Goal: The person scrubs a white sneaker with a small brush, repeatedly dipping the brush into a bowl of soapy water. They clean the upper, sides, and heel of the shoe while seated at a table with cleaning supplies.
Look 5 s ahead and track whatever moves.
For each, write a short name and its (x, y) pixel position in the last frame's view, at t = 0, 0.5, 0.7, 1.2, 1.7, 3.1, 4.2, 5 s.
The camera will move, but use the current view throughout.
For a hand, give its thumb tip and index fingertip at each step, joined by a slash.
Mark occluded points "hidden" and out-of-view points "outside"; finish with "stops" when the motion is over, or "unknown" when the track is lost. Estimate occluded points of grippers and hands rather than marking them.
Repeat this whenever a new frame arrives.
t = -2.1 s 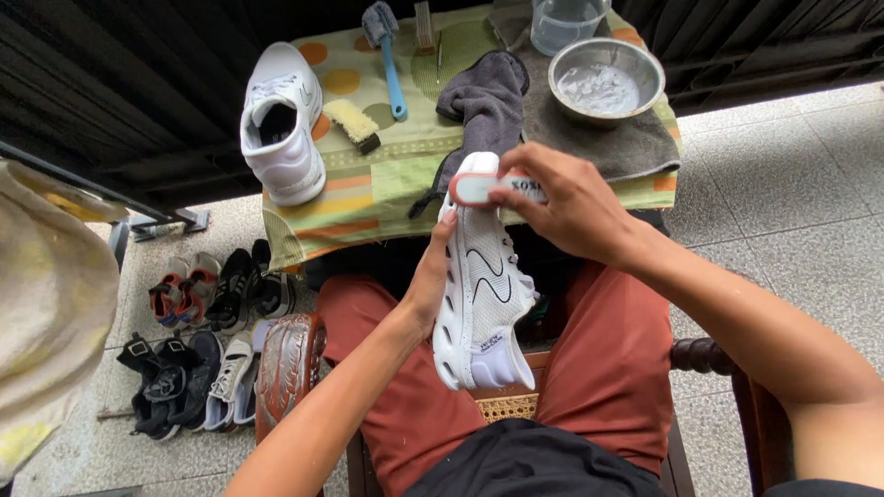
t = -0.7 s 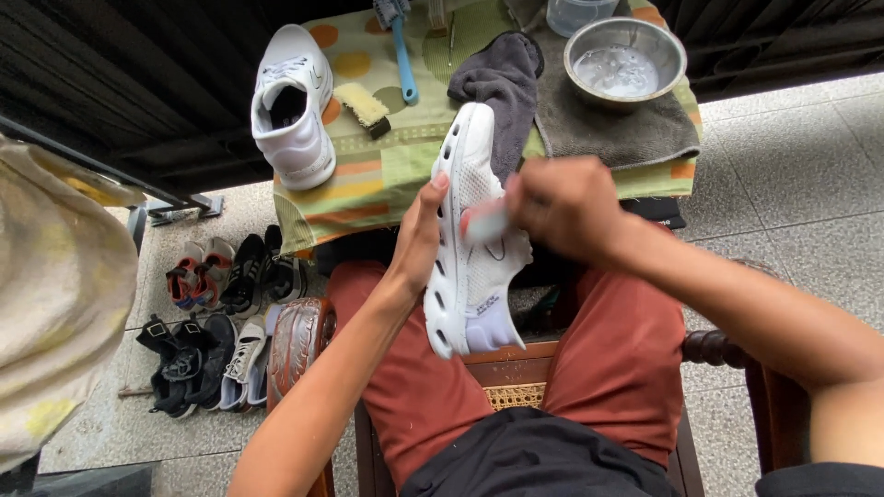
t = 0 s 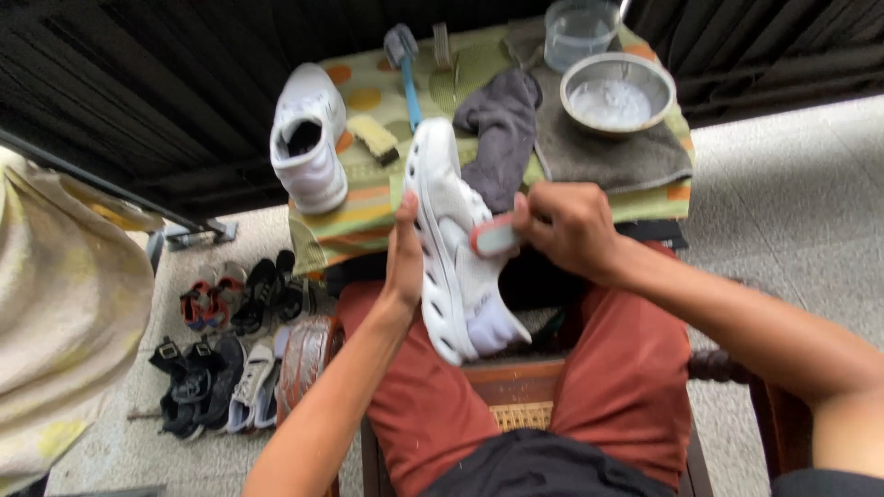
white sneaker: (457, 248) (479, 264) (479, 265) (480, 277) (485, 271) (486, 273) (492, 290) (493, 280)
small red and white scrub brush: (506, 232) (501, 221) (498, 261) (505, 254) (513, 225) (545, 164) (539, 177) (551, 154)
left hand: (403, 197)/(417, 194) (458, 201)/(464, 193) (461, 208)/(470, 204) (474, 210)/(486, 209) (472, 206)/(494, 211) (478, 224)/(470, 195) (478, 199)/(525, 229) (489, 190)/(520, 221)
right hand: (517, 204)/(543, 221) (518, 190)/(537, 208) (510, 230)/(530, 246) (511, 215)/(538, 235) (528, 189)/(547, 211) (563, 128)/(570, 161) (555, 134)/(573, 175) (573, 112)/(579, 159)

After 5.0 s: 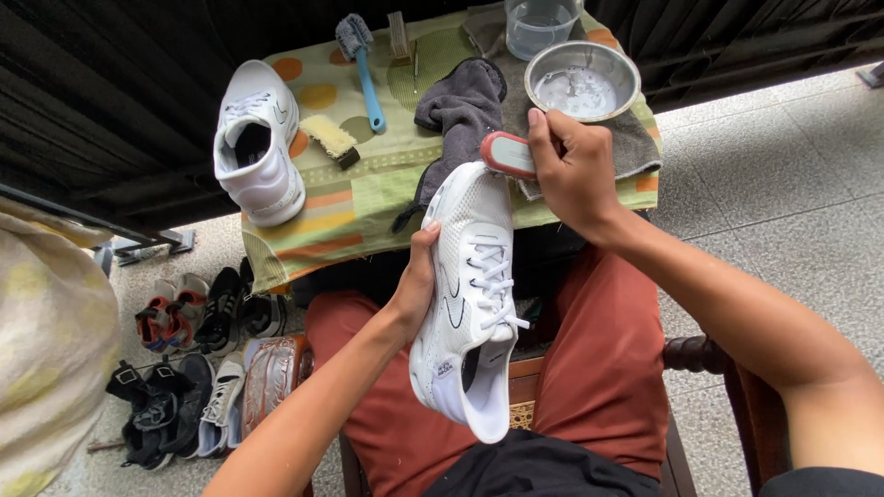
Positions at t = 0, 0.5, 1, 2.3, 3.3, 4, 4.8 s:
white sneaker: (467, 294) (474, 306) (458, 300) (428, 289) (438, 284) (422, 246) (430, 249)
small red and white scrub brush: (519, 156) (515, 170) (512, 180) (507, 195) (605, 92) (575, 88) hidden
left hand: (456, 201)/(492, 228) (465, 216)/(486, 220) (429, 204)/(474, 239) (400, 227)/(480, 253) (394, 215)/(481, 243) (357, 198)/(442, 197) (383, 222)/(442, 206)
right hand: (540, 111)/(549, 160) (533, 129)/(552, 172) (527, 135)/(552, 177) (525, 150)/(534, 193) (627, 60)/(629, 111) (574, 106)/(585, 80) unknown

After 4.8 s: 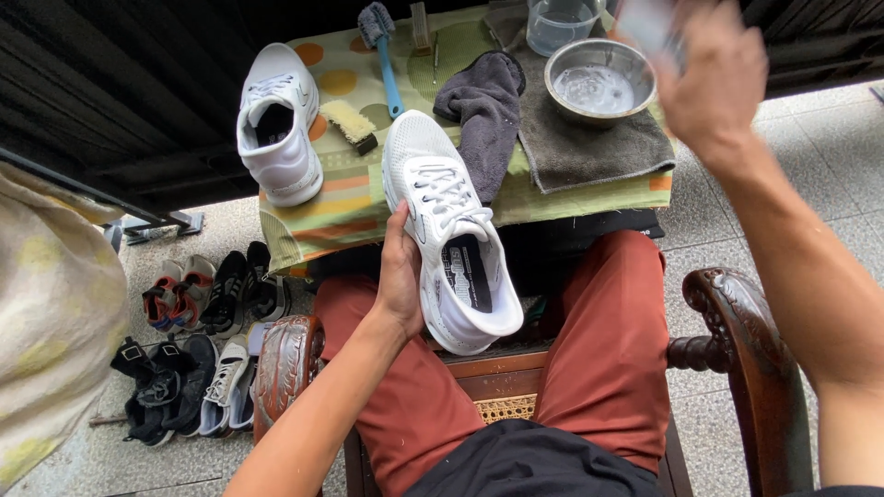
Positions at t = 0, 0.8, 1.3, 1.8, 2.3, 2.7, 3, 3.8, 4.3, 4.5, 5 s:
white sneaker: (447, 232) (448, 243) (454, 242) (455, 232) (459, 237) (471, 245) (480, 281) (484, 283) (472, 270) (472, 266) (470, 260)
small red and white scrub brush: hidden (483, 271) (477, 295) (477, 279) (498, 233) (524, 194) (506, 248) (496, 268) (492, 278) (505, 221) (515, 193)
left hand: (405, 202)/(461, 191) (451, 201)/(435, 190) (440, 202)/(424, 190) (440, 202)/(425, 185) (434, 203)/(435, 187) (440, 200)/(481, 196) (475, 204)/(507, 222) (469, 211)/(508, 221) (459, 197)/(489, 203) (449, 191)/(496, 207) (445, 185)/(490, 202)

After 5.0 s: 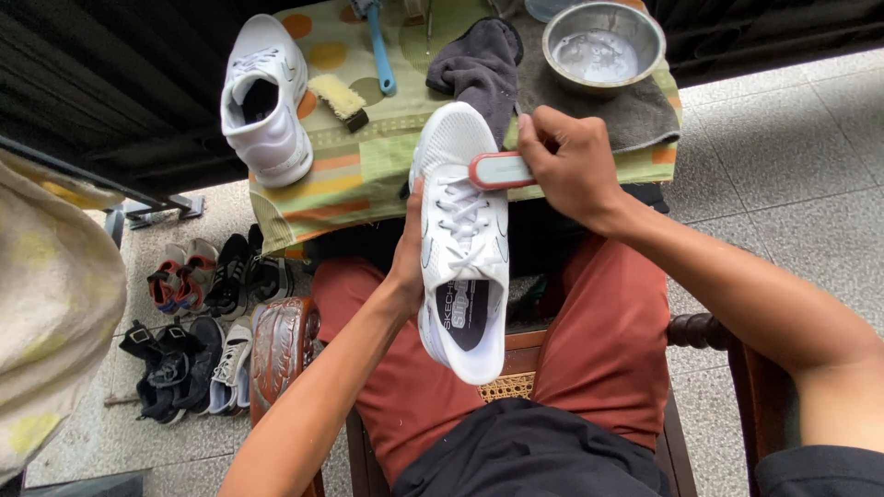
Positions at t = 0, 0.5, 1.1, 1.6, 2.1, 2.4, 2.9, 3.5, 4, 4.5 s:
white sneaker: (461, 240) (456, 230) (470, 259) (477, 261) (449, 222) (449, 232) (437, 222) (456, 245) (466, 251) (469, 266)
small red and white scrub brush: (510, 170) (506, 253) (486, 230) (496, 201) (655, 25) (614, 34) outside (492, 161) (512, 168) (525, 177)
left hand: (433, 161)/(484, 179) (418, 169)/(481, 180) (453, 174)/(505, 195) (456, 184)/(504, 206) (396, 181)/(446, 166) (394, 180)/(445, 166) (373, 177)/(448, 164) (429, 172)/(479, 183) (454, 178)/(498, 194) (472, 195)/(507, 212)
right hand: (517, 137)/(540, 165) (513, 177)/(547, 204) (503, 169)/(531, 193) (516, 142)/(539, 173) (643, 41)/(671, 24) (603, 49)/(624, 30) outside (489, 185)/(492, 146) (518, 166)/(522, 147) (522, 136)/(552, 166)

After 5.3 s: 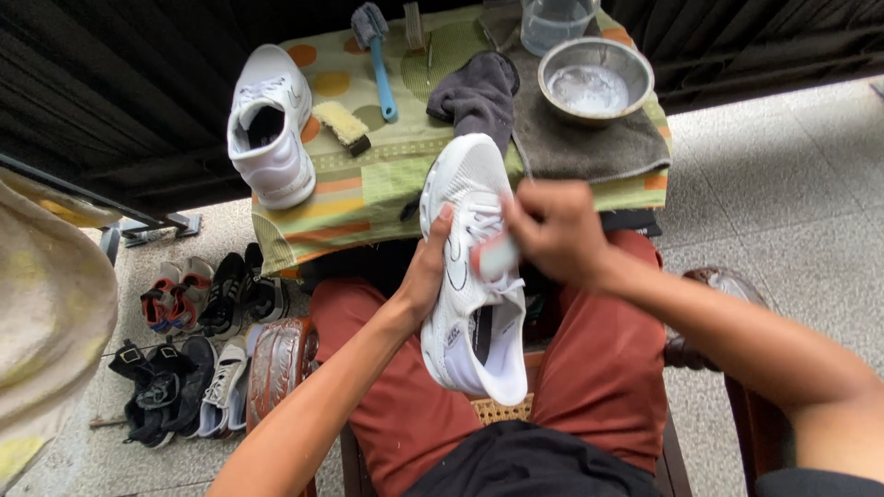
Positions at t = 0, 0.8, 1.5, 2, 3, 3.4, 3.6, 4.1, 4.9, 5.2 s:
white sneaker: (470, 268) (464, 268) (472, 266) (469, 294) (496, 216) (467, 206) (479, 214) (447, 212) (465, 228) (471, 236)
small red and white scrub brush: (500, 255) (494, 276) (498, 239) (563, 236) (576, 160) (516, 199) (530, 176) (480, 262) (485, 265) (494, 232)
left hand: (463, 190)/(500, 238) (450, 191)/(494, 218) (461, 190)/(504, 224) (503, 224)/(512, 231) (469, 225)/(481, 196) (444, 222)/(476, 216) (444, 229)/(474, 223) (418, 228)/(444, 219) (438, 254)/(490, 256) (435, 259)/(498, 269)
right hand: (503, 197)/(534, 227) (497, 207)/(525, 234) (514, 170)/(534, 201) (518, 212)/(512, 187) (587, 90)/(621, 116) (518, 161)/(556, 192) (523, 164)/(546, 192) (484, 218)/(514, 240) (494, 208)/(525, 233) (503, 196)/(532, 223)

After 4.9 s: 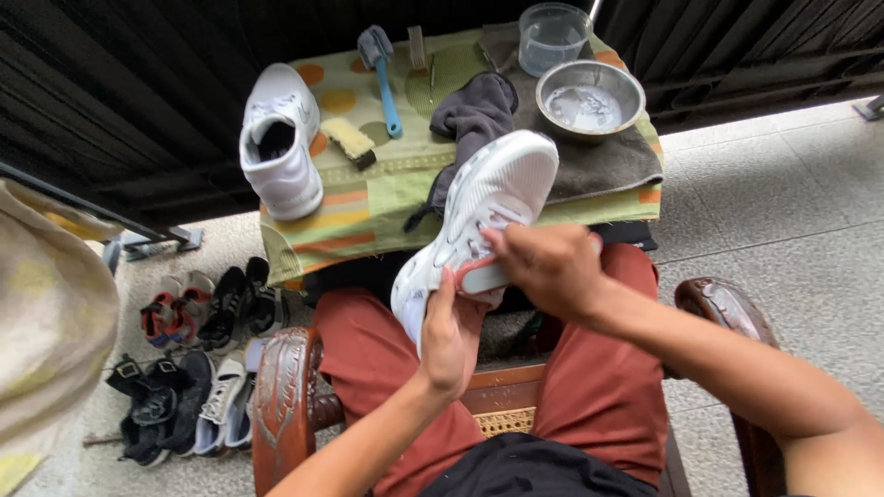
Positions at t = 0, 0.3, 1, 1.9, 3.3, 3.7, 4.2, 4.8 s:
white sneaker: (472, 237) (477, 246) (475, 217) (457, 217) (448, 214) (453, 207) (460, 214) (455, 207)
small red and white scrub brush: (490, 273) (499, 242) (503, 224) (605, 80) (470, 241) (497, 191) (498, 189) (466, 252)
left hand: (446, 263)/(496, 264) (443, 268)/(503, 276) (407, 264)/(482, 219) (425, 253)/(444, 213) (401, 236)/(444, 220) (392, 231)/(450, 209) (390, 235)/(455, 211) (377, 232)/(447, 208)
right hand: (499, 219)/(528, 242) (507, 208)/(535, 233) (519, 200)/(529, 210) (595, 97)/(620, 78) (476, 254)/(477, 234) (484, 220)/(487, 192) (482, 226)/(485, 201) (472, 253)/(478, 233)

